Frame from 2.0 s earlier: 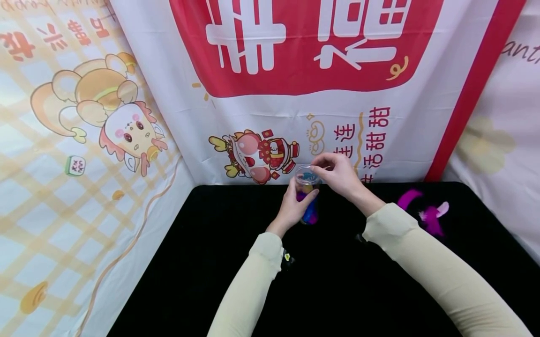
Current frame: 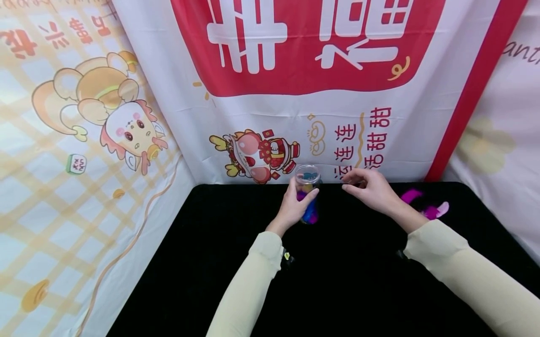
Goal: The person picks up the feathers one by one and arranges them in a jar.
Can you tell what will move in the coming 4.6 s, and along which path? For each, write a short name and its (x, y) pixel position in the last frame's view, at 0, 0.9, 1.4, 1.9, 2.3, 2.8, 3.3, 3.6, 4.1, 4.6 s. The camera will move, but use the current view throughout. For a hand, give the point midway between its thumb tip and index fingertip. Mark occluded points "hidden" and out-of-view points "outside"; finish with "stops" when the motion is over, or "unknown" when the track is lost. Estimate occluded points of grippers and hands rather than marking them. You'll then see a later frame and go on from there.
light pink feather: (441, 210) (441, 210) (441, 210) (441, 210) (441, 210) (441, 210) (441, 210) (441, 210) (442, 209) (427, 214)
right hand: (338, 183) (363, 188) (384, 189) (402, 192) (412, 196) (426, 202) (432, 209) (430, 212) (429, 215) (424, 215)

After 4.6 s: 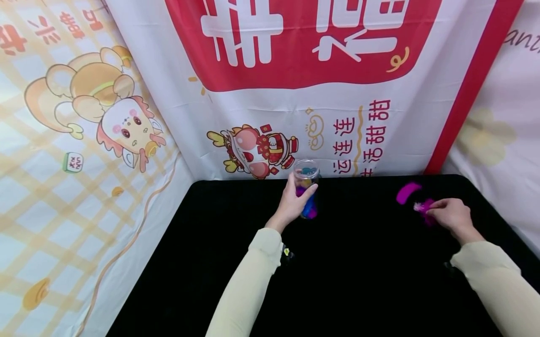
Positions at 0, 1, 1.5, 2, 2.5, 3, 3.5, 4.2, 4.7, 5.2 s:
magenta feather: (428, 212) (419, 205) (410, 206) (399, 208) (394, 206) (389, 204) (381, 200) (367, 187) (358, 181) (348, 170)
light pink feather: (424, 208) (410, 203) (405, 208) (397, 213) stops
right hand: (424, 209) (414, 205) (408, 206) (399, 209) (392, 205) (385, 204) (377, 199) (364, 186) (356, 180) (347, 171)

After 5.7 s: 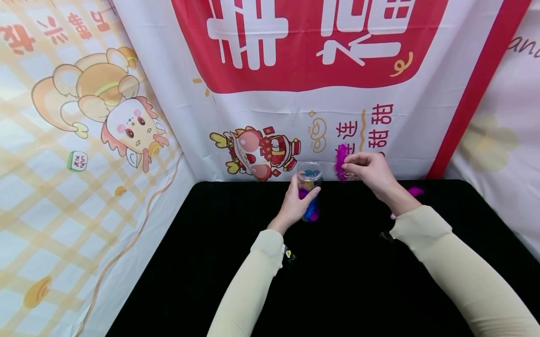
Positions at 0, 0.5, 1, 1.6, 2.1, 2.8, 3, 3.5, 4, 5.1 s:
magenta feather: (341, 163) (329, 157) (320, 151) (312, 157) (309, 164) (314, 208) stops
right hand: (337, 165) (327, 160) (318, 153) (310, 160) (308, 167) (307, 170) (308, 171) (315, 172) (324, 174) (359, 182)

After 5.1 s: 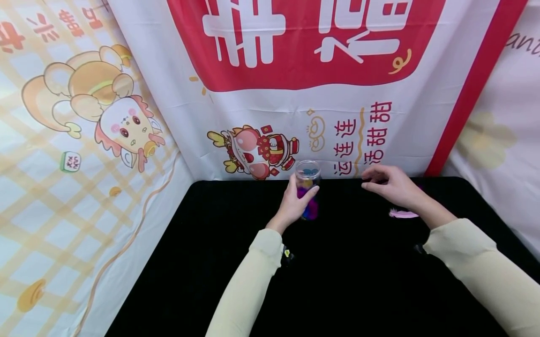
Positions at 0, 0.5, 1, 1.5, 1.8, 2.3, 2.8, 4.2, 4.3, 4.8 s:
right hand: (358, 181) (372, 184) (388, 187) (405, 194) (413, 200) (426, 201) (416, 206) (396, 204) (394, 204) (391, 204)

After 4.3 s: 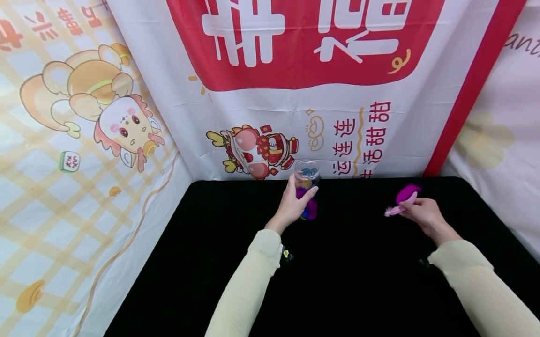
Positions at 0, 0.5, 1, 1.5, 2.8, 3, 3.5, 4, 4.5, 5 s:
light pink feather: (402, 207) (400, 204) (393, 203) (382, 197) (368, 183) (367, 182) (363, 177) (357, 172) (351, 166) (344, 156)
right hand: (393, 204) (390, 203) (389, 199) (379, 194) (364, 179) (362, 177) (359, 173) (354, 167) (347, 161) (339, 154)

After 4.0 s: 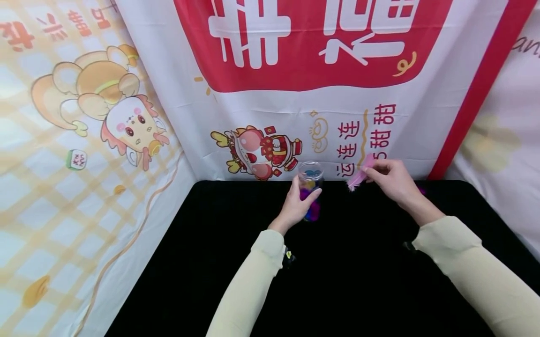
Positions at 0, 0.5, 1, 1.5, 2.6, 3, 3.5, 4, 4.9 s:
light pink feather: (361, 174) (355, 168) (348, 158) (338, 151) (318, 158) (317, 159) (314, 163) (313, 165) (311, 189)
right hand: (358, 169) (351, 163) (343, 156) (332, 148) (314, 152) (313, 154) (310, 157) (310, 160) (309, 164)

